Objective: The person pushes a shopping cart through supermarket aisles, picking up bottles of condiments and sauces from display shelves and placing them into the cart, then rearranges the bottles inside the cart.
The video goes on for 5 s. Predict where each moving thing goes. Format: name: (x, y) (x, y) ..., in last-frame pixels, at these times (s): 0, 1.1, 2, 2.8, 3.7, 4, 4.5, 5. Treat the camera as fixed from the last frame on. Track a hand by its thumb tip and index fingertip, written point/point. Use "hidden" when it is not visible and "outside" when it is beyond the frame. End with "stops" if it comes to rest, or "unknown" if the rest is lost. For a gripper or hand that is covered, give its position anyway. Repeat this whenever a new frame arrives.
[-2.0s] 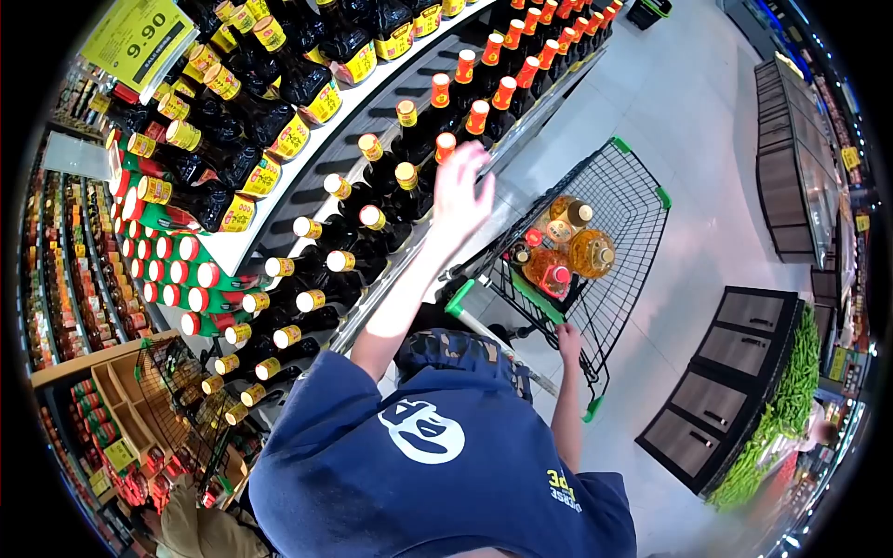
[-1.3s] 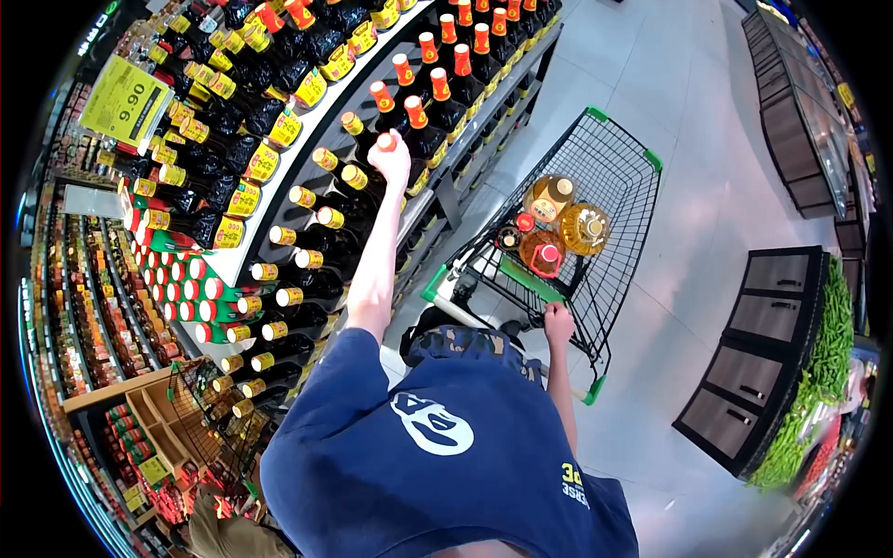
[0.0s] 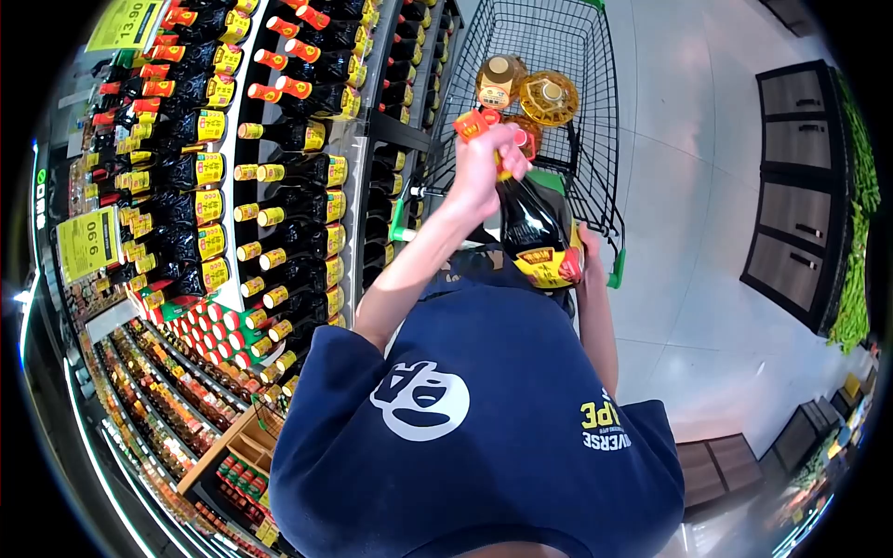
red-capped soy sauce bottle: (527, 220) (495, 233) (502, 231) (543, 227) (555, 229) (570, 212) (557, 182) (568, 158)
left hand: (512, 128)/(497, 150) (468, 144)/(452, 164) (473, 139)/(455, 161) (548, 130)/(540, 139) (591, 156)/(580, 164) (592, 180)/(575, 198) (601, 168)/(592, 170) (588, 164)/(582, 162)
right hand: (578, 218)/(548, 218) (531, 237)/(523, 222) (536, 250)/(536, 216) (573, 225)/(517, 232) (580, 246)/(546, 235) (579, 245)/(561, 215) (604, 196)/(624, 192) (603, 198)/(605, 198)

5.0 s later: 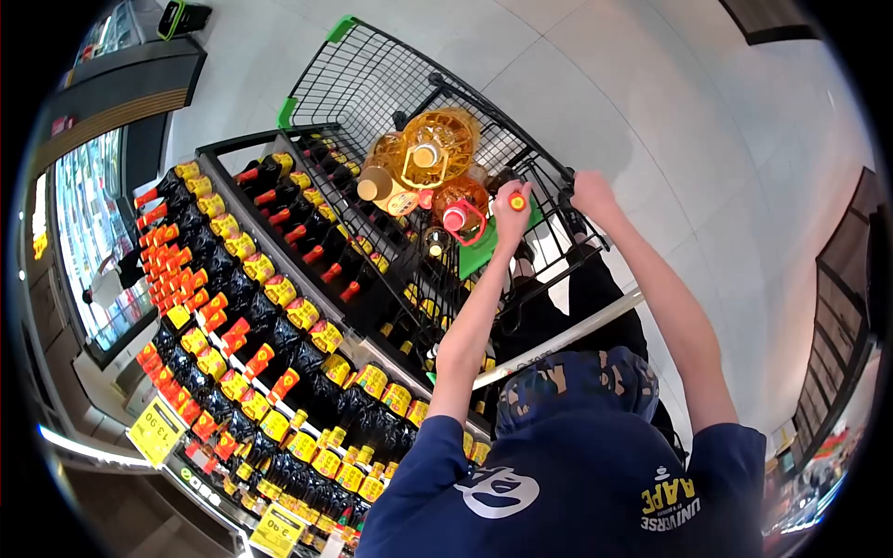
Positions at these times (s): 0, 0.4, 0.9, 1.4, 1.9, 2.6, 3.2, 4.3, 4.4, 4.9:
wire shopping cart with green trim: (440, 188) (437, 188) (441, 182) (439, 184) (431, 181) (420, 238) (425, 259) (439, 258) stops
red-capped soy sauce bottle: (508, 195) (504, 185) (500, 175) (498, 182) stops
yellow-capped soy sauce bottle: (357, 402) (357, 402) (357, 402) (357, 402) (357, 402) (357, 402) (357, 402) (351, 403) (352, 401) (341, 413)
left hand: (528, 184)/(521, 187) (523, 181)/(517, 183) (517, 174)/(510, 175) (519, 205)/(489, 189) (484, 310)/(475, 297) (440, 373)/(439, 372) (441, 394)/(442, 391) (322, 435)/(329, 435) (321, 432)/(331, 433) (319, 449)/(329, 448)
right hand: (576, 193)/(579, 188) (575, 196)/(577, 190) (573, 199)/(577, 192) (570, 199)/(575, 189) (571, 195)/(577, 190) (606, 237)/(618, 227) (575, 284)/(585, 270) (541, 352)/(551, 339) stops

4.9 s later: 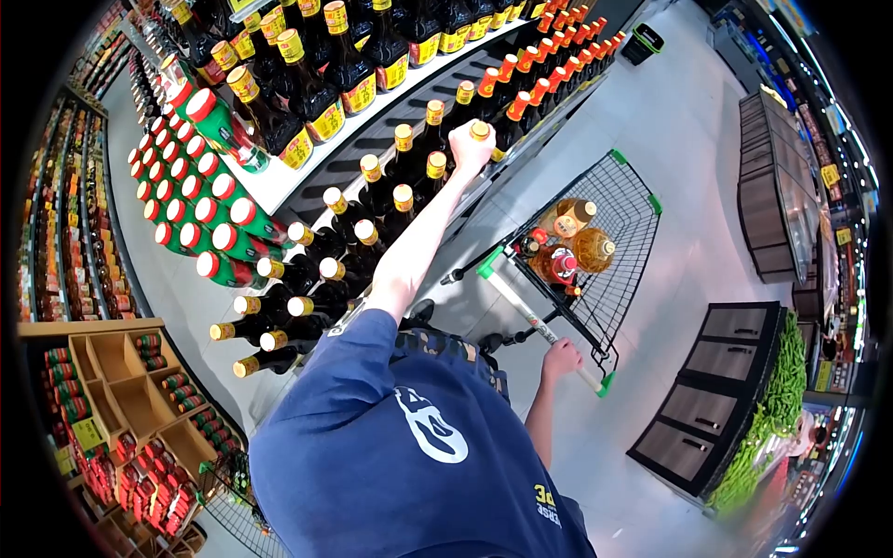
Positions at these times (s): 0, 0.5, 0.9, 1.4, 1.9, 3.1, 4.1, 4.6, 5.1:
yellow-capped soy sauce bottle: (473, 151) (497, 173) (527, 323) (501, 334) (488, 331) (495, 330) (572, 385) (579, 378) (576, 376)
left hand: (491, 123)/(482, 133) (530, 149)/(512, 165) (575, 311)/(553, 315) (559, 262)/(545, 261) (532, 256)/(517, 254) (529, 252)/(509, 254) (643, 339)/(635, 336) (650, 334)/(642, 331) (643, 328)/(635, 326)
right hand: (568, 339)/(562, 344) (567, 339)/(562, 344) (582, 321)/(549, 299) (529, 333)/(493, 313) (517, 321)/(490, 318) (526, 314)/(504, 318) (624, 382)/(611, 380) (634, 377)/(619, 377) (631, 374)/(616, 375)

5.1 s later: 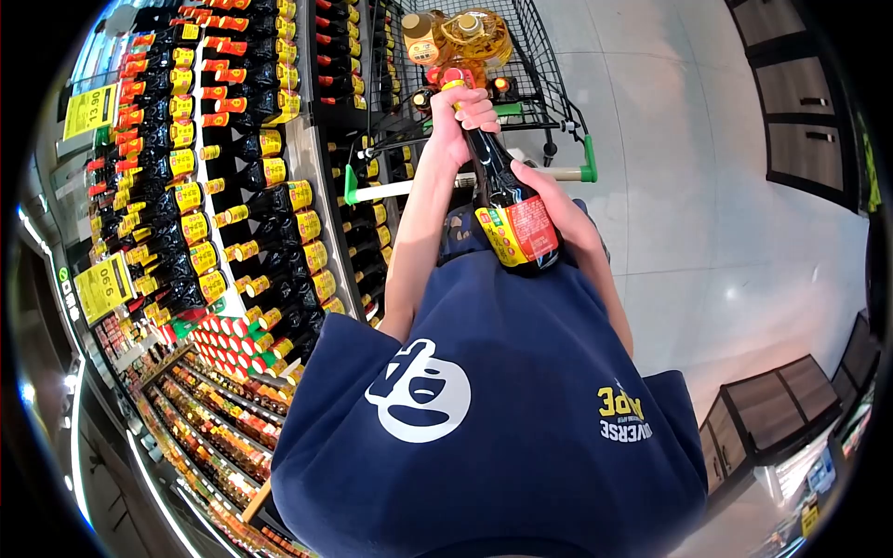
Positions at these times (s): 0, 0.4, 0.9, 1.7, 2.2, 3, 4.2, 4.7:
yellow-capped soy sauce bottle: (508, 199) (501, 201) (527, 187) (538, 187) (524, 189) (442, 198) (408, 234) (460, 59)
left hand: (474, 92)/(456, 105) (455, 99)/(441, 112) (518, 84)/(497, 91) (548, 81)/(525, 85) (513, 83)/(496, 88) (354, 125)/(348, 134) (325, 193)/(312, 207) (446, 6)/(448, 26)
right hand: (515, 163)/(499, 182) (502, 166)/(489, 187) (547, 161)/(514, 177) (564, 159)/(529, 171) (541, 158)/(510, 172) (432, 169)/(415, 188) (398, 219)/(388, 196) (578, 96)/(590, 87)

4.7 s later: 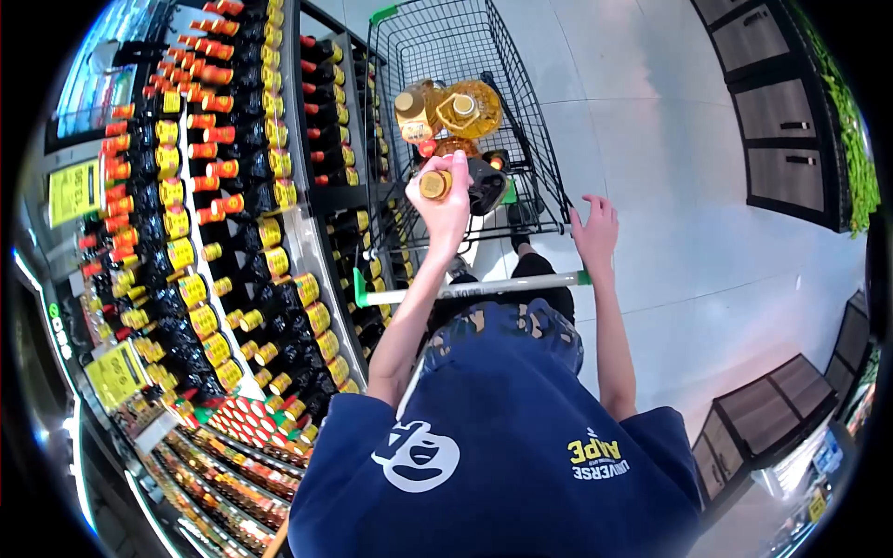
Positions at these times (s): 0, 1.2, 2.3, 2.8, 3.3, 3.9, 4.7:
wire shopping cart with green trim: (458, 139) (452, 134) (454, 136) (454, 129) (457, 132) (454, 149) (458, 158)
yellow-capped soy sauce bottle: (467, 186) (503, 152) (504, 149) (516, 140) stops
left hand: (461, 155)/(464, 179) (519, 102)/(518, 114) (518, 117)/(514, 122) (525, 138)/(495, 120) (440, 193)/(429, 170) (392, 292)/(393, 298) (406, 302)/(405, 305)
right hand: (577, 210)/(589, 199) (577, 218)/(577, 212) (575, 222)/(576, 216) (575, 216)/(573, 213) (570, 218)/(569, 218) (563, 228)/(574, 224) (576, 257)/(582, 251)

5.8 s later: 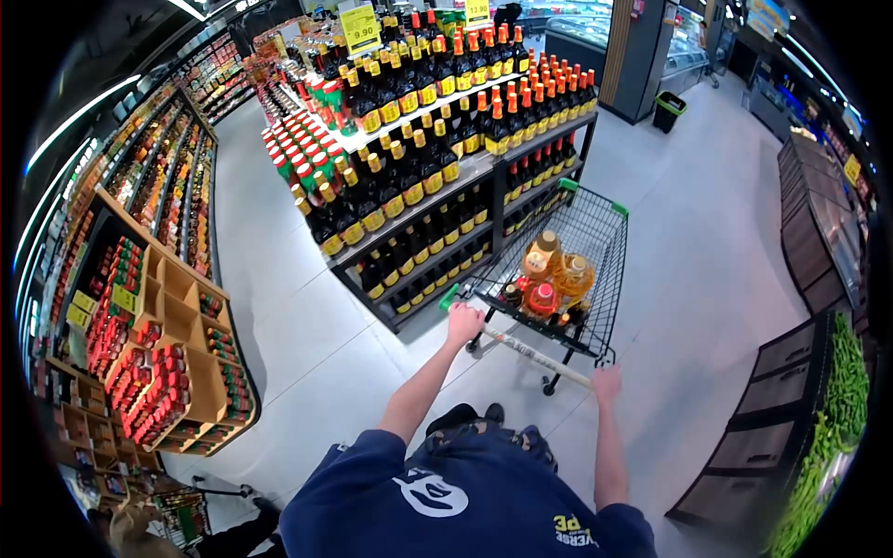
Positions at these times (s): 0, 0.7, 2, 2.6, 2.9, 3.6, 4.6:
wire shopping cart with green trim: (553, 279) (515, 362) (444, 439) (392, 453) (363, 443) (308, 418) (246, 381)
left hand: (482, 313)/(473, 319) (447, 406)/(439, 412) (410, 526)/(405, 532) (380, 543)/(380, 547) (361, 545)/(364, 549) (304, 529)/(306, 535) (245, 469)/(249, 473)
right hand: (601, 368)/(614, 366) (581, 451)/(588, 449) (564, 500)/(568, 499) (519, 500)/(526, 499) (495, 494)/(502, 493) (412, 484)/(415, 479) (328, 419)/(332, 416)

